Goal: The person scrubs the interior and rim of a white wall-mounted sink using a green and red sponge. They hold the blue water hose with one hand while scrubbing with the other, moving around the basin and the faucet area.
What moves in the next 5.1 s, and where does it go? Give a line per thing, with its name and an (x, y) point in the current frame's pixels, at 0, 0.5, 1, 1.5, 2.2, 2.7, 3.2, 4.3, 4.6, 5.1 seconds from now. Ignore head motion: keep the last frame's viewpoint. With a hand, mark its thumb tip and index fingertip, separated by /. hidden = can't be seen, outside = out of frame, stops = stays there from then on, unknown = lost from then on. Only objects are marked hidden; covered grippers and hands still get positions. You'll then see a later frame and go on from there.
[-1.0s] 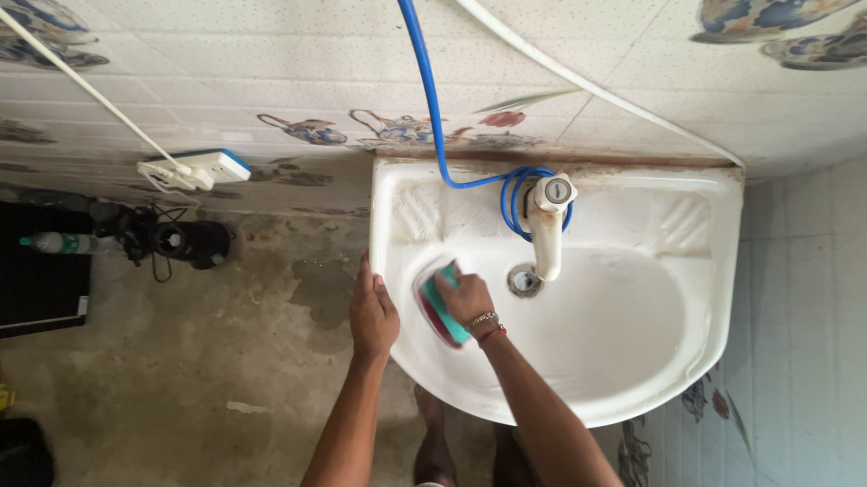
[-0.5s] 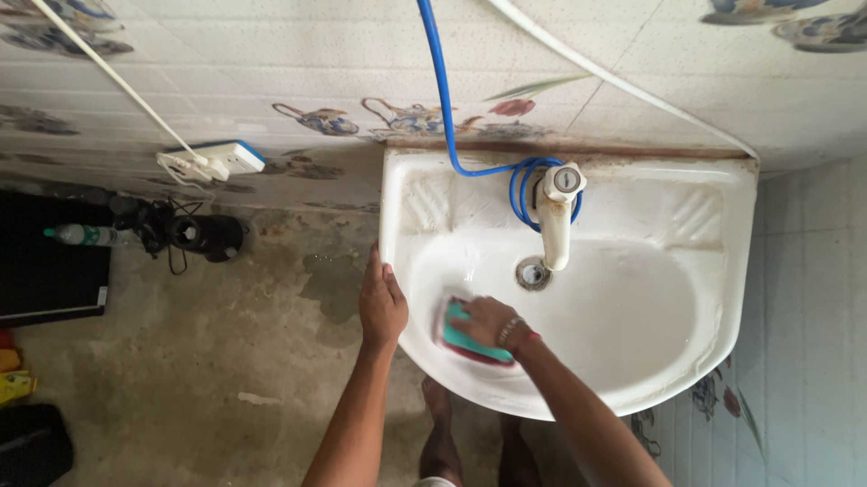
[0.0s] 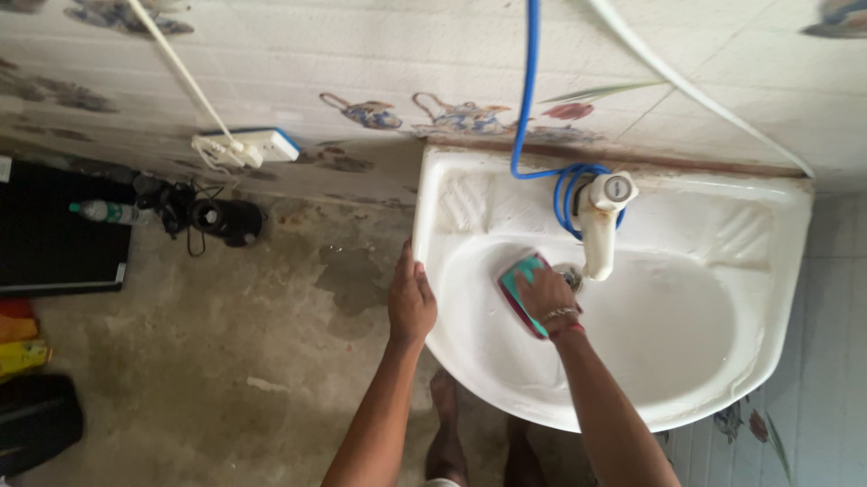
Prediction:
green and red scrub sponge: (534, 295) (548, 355) (557, 345) (486, 312) (526, 316) (542, 345) (533, 315) (586, 319) (569, 310) (544, 303)
right hand: (515, 281)/(515, 275) (519, 348)/(531, 342) (528, 347)/(544, 339) (471, 297)/(485, 285) (495, 323)/(506, 304) (519, 349)/(525, 343) (501, 316)/(514, 305) (556, 297)/(574, 306) (545, 293)/(565, 300) (551, 271)/(552, 268)

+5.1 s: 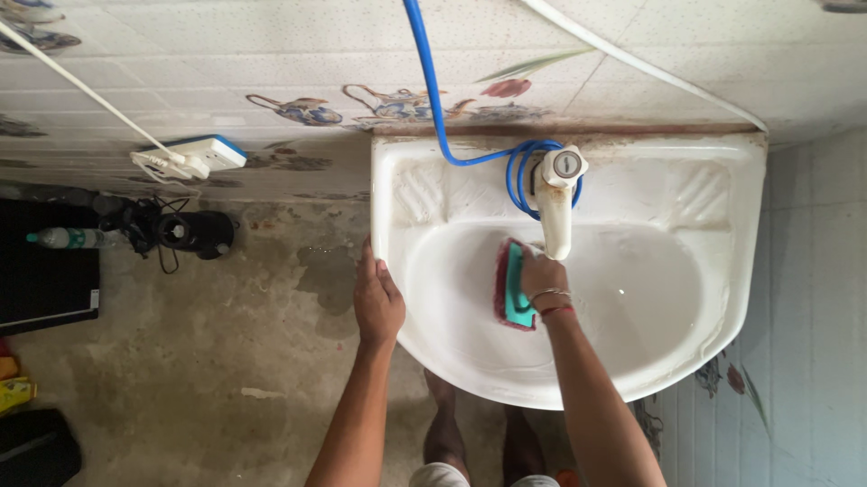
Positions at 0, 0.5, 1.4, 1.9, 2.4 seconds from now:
green and red scrub sponge: (519, 285) (565, 269) (528, 292) (548, 286) (498, 272)
right hand: (522, 253)/(524, 250) (560, 284)/(554, 275) (518, 269)/(532, 262) (527, 283)/(534, 272) (515, 246)/(521, 258)

